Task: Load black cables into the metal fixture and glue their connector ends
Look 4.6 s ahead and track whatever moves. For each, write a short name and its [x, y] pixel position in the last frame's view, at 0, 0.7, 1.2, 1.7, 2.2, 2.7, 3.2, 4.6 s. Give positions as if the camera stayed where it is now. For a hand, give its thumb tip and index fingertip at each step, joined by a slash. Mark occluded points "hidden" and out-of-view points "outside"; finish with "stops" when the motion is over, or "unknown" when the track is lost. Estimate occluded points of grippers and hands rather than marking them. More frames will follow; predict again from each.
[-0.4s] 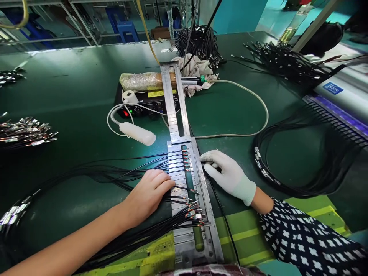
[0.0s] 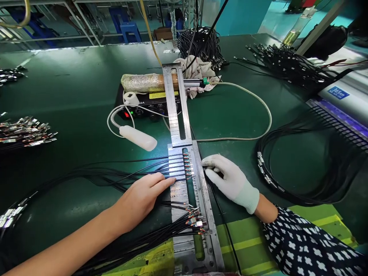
black cable with connector: hidden hidden hidden hidden [162, 197] [146, 208] [171, 186] [174, 178]
left hand: [156, 185]/[174, 182] [159, 179]/[177, 178] [155, 189]/[175, 180] [179, 186]/[192, 179] [154, 203]/[161, 197] [142, 207]/[142, 214] [162, 190]/[172, 189] [157, 208]/[164, 205]
right hand: [208, 169]/[201, 167] [208, 169]/[200, 166] [208, 169]/[201, 166] [200, 178]/[198, 169] [198, 173]/[194, 165] [205, 196]/[194, 182] [214, 175]/[205, 165] [212, 183]/[200, 175]

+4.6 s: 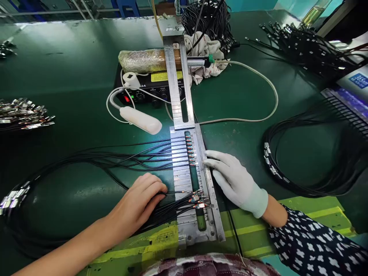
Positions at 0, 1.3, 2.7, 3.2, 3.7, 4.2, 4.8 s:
black cable with connector: [167, 192] [186, 170] hidden hidden hidden hidden hidden
black cable with connector: hidden hidden [128, 200] [171, 179] [179, 175] [177, 177] hidden
black cable with connector: hidden hidden hidden hidden hidden [163, 210] [180, 183]
left hand: [160, 195]/[167, 192] [181, 174]/[194, 168] [122, 209]/[122, 209] [168, 181]/[172, 182] [167, 181]/[179, 177] [162, 207]/[166, 201] [159, 188]/[181, 182]
right hand: [216, 173]/[203, 164] [212, 165]/[203, 161] [211, 168]/[202, 164] [214, 168]/[204, 164] [213, 166]/[205, 163] [216, 172]/[206, 168] [216, 171]/[206, 167]

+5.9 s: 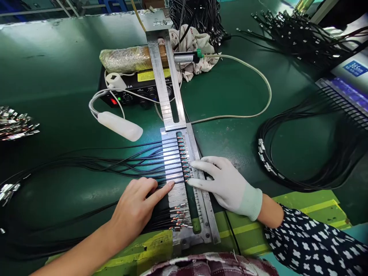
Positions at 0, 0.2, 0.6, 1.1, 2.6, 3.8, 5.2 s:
black cable with connector: hidden hidden [155, 211] [175, 189] hidden hidden hidden
left hand: [153, 191]/[172, 182] [154, 197]/[171, 186] [150, 212]/[154, 213] [159, 200]/[174, 190] [160, 202]/[175, 196] [149, 218]/[159, 213] [150, 243]/[149, 245]
right hand: [211, 184]/[190, 182] [210, 184]/[189, 182] [215, 183]/[198, 177] [213, 181]/[199, 175] [212, 187]/[197, 177] [218, 192]/[200, 187] [218, 198]/[202, 192]

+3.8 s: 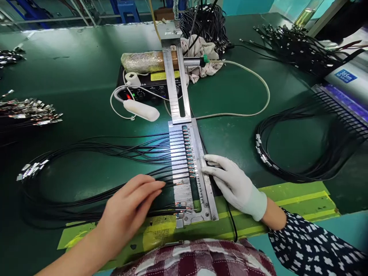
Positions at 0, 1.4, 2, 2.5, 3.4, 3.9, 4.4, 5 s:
slotted metal fixture with hinged lid: [185, 133] [185, 133] [185, 133] [185, 133] [183, 123] stops
black cable with connector: hidden [160, 215] [184, 187] [183, 187] hidden hidden hidden hidden
black cable with connector: hidden hidden hidden hidden [167, 178] [175, 181] [174, 182] hidden
black cable with connector: hidden hidden hidden hidden hidden hidden [162, 205] [177, 186]
left hand: [157, 191]/[166, 188] [157, 212]/[155, 216] [172, 191]/[185, 186] [169, 195]/[183, 186] [161, 184]/[167, 183] [158, 188]/[173, 183] [158, 205]/[162, 202] [155, 191]/[175, 186]
right hand: [217, 177]/[202, 171] [218, 181]/[204, 175] [215, 180]/[204, 174] [216, 178]/[203, 172] [213, 199]/[210, 171] [211, 183]/[202, 175] [213, 185]/[203, 178] [211, 182]/[203, 175]

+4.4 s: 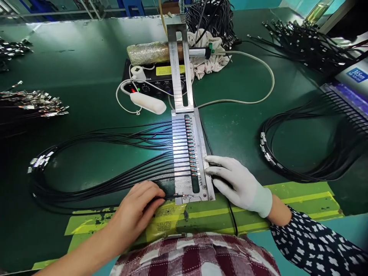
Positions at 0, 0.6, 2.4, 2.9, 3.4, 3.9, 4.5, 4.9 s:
black cable with connector: [165, 198] [180, 180] [178, 181] hidden hidden hidden hidden hidden
black cable with connector: hidden hidden [153, 199] [184, 182] [184, 183] [183, 183] [182, 185] [177, 188]
left hand: [161, 198]/[165, 196] [159, 185]/[178, 181] [149, 204]/[153, 204] [173, 190]/[189, 186] [168, 189]/[184, 186] [170, 190]/[182, 186] [163, 198]/[182, 187] [158, 194]/[174, 181]
right hand: [216, 181]/[206, 174] [215, 178]/[206, 170] [222, 181]/[205, 179] [222, 178]/[208, 173] [219, 176]/[207, 172] [218, 176]/[206, 172] [218, 175]/[206, 172] [218, 158]/[212, 155]

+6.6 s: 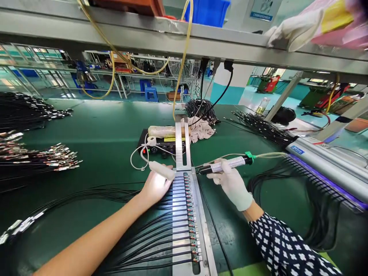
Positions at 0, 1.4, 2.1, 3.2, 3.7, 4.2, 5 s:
glue dispenser syringe with hose: [224, 165] [224, 189] [224, 189] [225, 187] [226, 189] [226, 189] [228, 187]
white gooseneck LED lamp: [162, 170] [156, 182] stops
right hand: [220, 162]/[215, 164] [200, 186]/[199, 182] [201, 186]/[200, 183] stops

